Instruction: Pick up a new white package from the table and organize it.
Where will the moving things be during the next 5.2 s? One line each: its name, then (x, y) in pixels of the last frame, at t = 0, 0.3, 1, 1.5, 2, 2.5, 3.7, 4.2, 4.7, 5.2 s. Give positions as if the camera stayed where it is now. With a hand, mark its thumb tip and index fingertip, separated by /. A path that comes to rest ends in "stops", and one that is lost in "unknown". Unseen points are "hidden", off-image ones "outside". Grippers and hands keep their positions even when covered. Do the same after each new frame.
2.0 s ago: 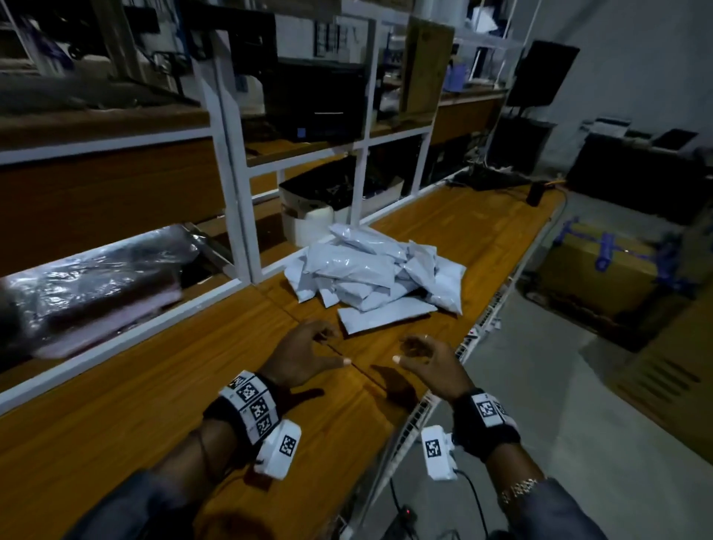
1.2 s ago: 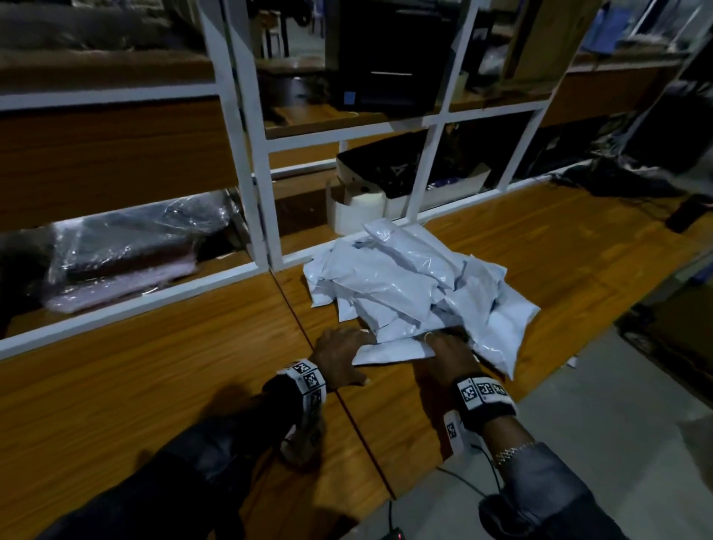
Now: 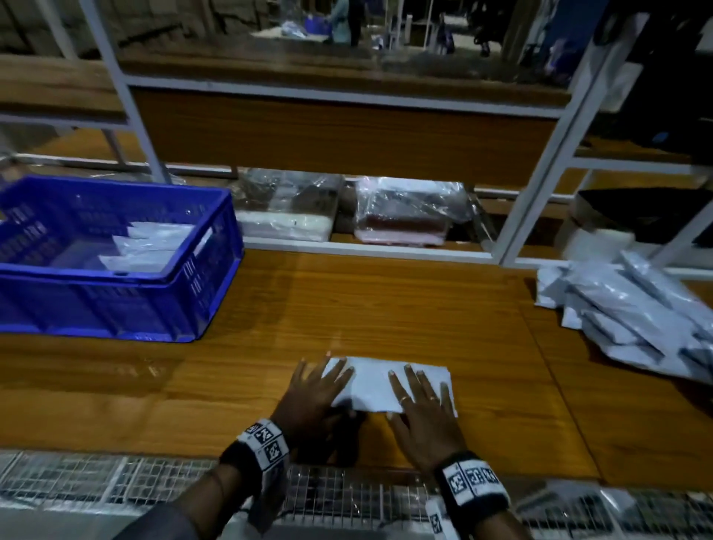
left hand: (348, 414)/(346, 377) (374, 364)/(373, 340) (358, 367)/(347, 354) (371, 378)/(365, 359) (368, 377)/(366, 356) (363, 377)/(356, 358) (351, 383)/(359, 375) (346, 373)/(330, 334) (362, 387)/(357, 376) (356, 380)/(341, 363)
right hand: (393, 411)/(393, 371) (384, 375)/(388, 349) (408, 378)/(425, 353) (394, 376)/(400, 349) (392, 379)/(395, 353) (403, 376)/(412, 355) (420, 391)/(421, 386) (418, 376)/(430, 343) (375, 392)/(375, 371) (385, 379)/(402, 351)

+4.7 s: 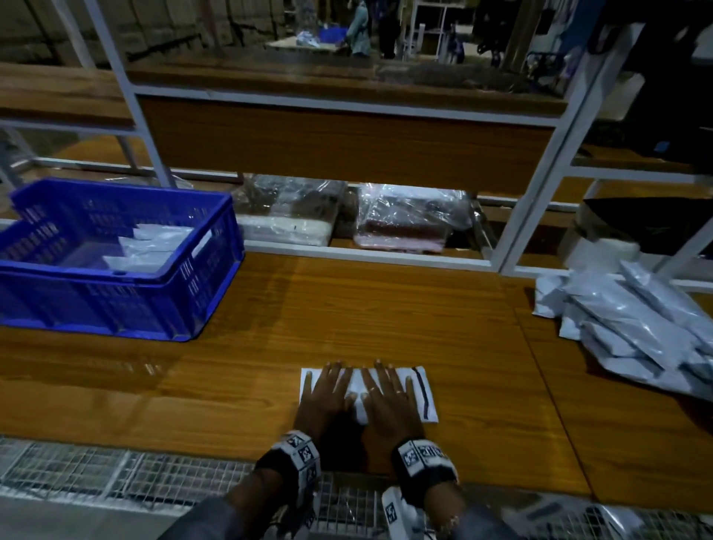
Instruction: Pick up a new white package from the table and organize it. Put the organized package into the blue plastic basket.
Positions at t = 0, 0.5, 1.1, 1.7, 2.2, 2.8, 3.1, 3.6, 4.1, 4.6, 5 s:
white plastic package: (367, 394) (367, 391) (369, 389) (374, 392) (372, 388) (370, 391) (373, 393) (353, 387) (285, 363) (163, 277) (108, 220)
left hand: (350, 390)/(347, 380) (344, 384)/(332, 367) (344, 382)/(337, 368) (363, 391)/(356, 365) (349, 385)/(344, 375) (364, 398)/(365, 393) (356, 402)/(349, 365) (325, 403)/(335, 366) (245, 364)/(245, 354) (99, 272)/(95, 267) (46, 214)/(38, 209)
right hand: (363, 396)/(365, 375) (372, 384)/(392, 356) (382, 383)/(401, 357) (373, 388)/(380, 361) (383, 389)/(401, 361) (368, 399)/(377, 374) (375, 411)/(393, 368) (385, 403)/(382, 363) (330, 363)/(333, 360) (220, 285)/(229, 276) (169, 227)/(175, 217)

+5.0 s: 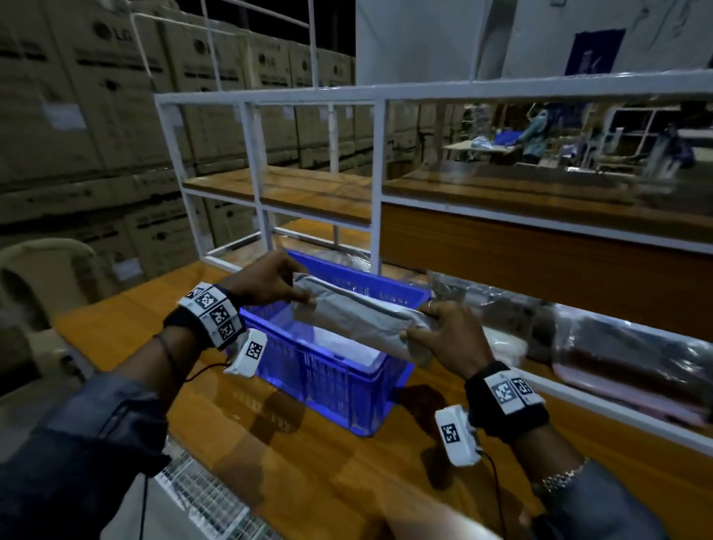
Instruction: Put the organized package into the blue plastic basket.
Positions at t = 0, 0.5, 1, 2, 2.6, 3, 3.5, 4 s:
white plastic package: (360, 317) (328, 296) (331, 330) (326, 334) (338, 344) stops
left hand: (316, 301)/(310, 294) (303, 293)/(294, 282) (308, 332)/(311, 305) (306, 333)/(309, 309) (331, 269)/(324, 273) (376, 324)/(365, 334) outside outside
right hand: (403, 334)/(409, 324) (364, 307)/(371, 298) (365, 352)/(374, 335) (374, 359)/(383, 341) (370, 312)/(376, 311) (444, 365)/(439, 368) outside outside

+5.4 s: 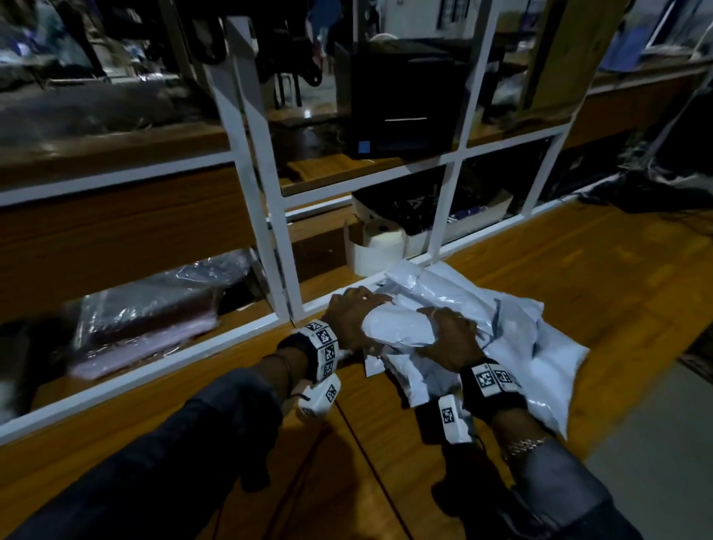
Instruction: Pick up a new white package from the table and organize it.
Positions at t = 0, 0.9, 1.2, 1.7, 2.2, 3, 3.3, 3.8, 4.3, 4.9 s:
white plastic package: (398, 326) outside outside outside outside outside outside outside outside outside
left hand: (387, 348)/(390, 301) outside outside outside outside outside outside outside outside outside
right hand: (410, 351)/(417, 313) outside outside outside outside outside/(194, 526) outside/(202, 529) outside outside outside

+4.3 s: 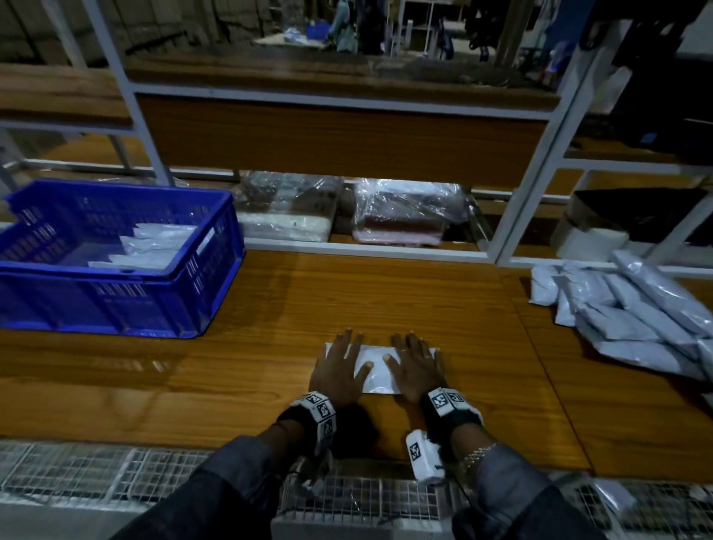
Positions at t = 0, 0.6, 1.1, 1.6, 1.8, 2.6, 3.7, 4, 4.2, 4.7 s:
left hand: (371, 362)/(360, 337) (365, 357)/(358, 330) (374, 380)/(377, 365) (375, 396)/(365, 356) (373, 369)/(361, 350) (362, 379)/(356, 347) (354, 356)/(341, 330) (360, 352)/(358, 328) (364, 354)/(361, 341) (367, 353)/(358, 332)
right hand: (388, 354)/(397, 333) (394, 356)/(404, 334) (383, 365)/(382, 341) (388, 367)/(394, 343) (389, 364)/(395, 342) (388, 384)/(389, 351) (393, 361)/(390, 340) (377, 352)/(377, 331) (373, 356)/(374, 333) (379, 356)/(390, 334)

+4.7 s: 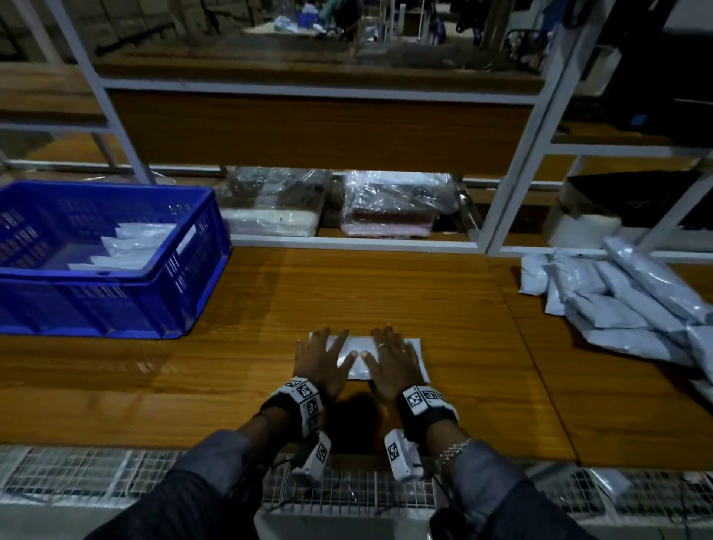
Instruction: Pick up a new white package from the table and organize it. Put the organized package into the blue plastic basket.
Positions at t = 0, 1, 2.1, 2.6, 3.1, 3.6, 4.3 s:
white plastic package: (364, 357) (363, 358) (364, 359) (364, 358) (365, 358) (359, 363) (257, 314)
left hand: (352, 349)/(344, 328) (354, 358)/(351, 353) (360, 351)/(361, 333) (355, 351)/(354, 330) (348, 353)/(347, 330) (336, 386)/(342, 342) (213, 327)/(209, 316)
right hand: (364, 351)/(376, 328) (363, 353)/(364, 330) (365, 351)/(367, 331) (368, 351)/(372, 330) (377, 352)/(381, 333) (390, 380)/(375, 344) (294, 322)/(294, 303)

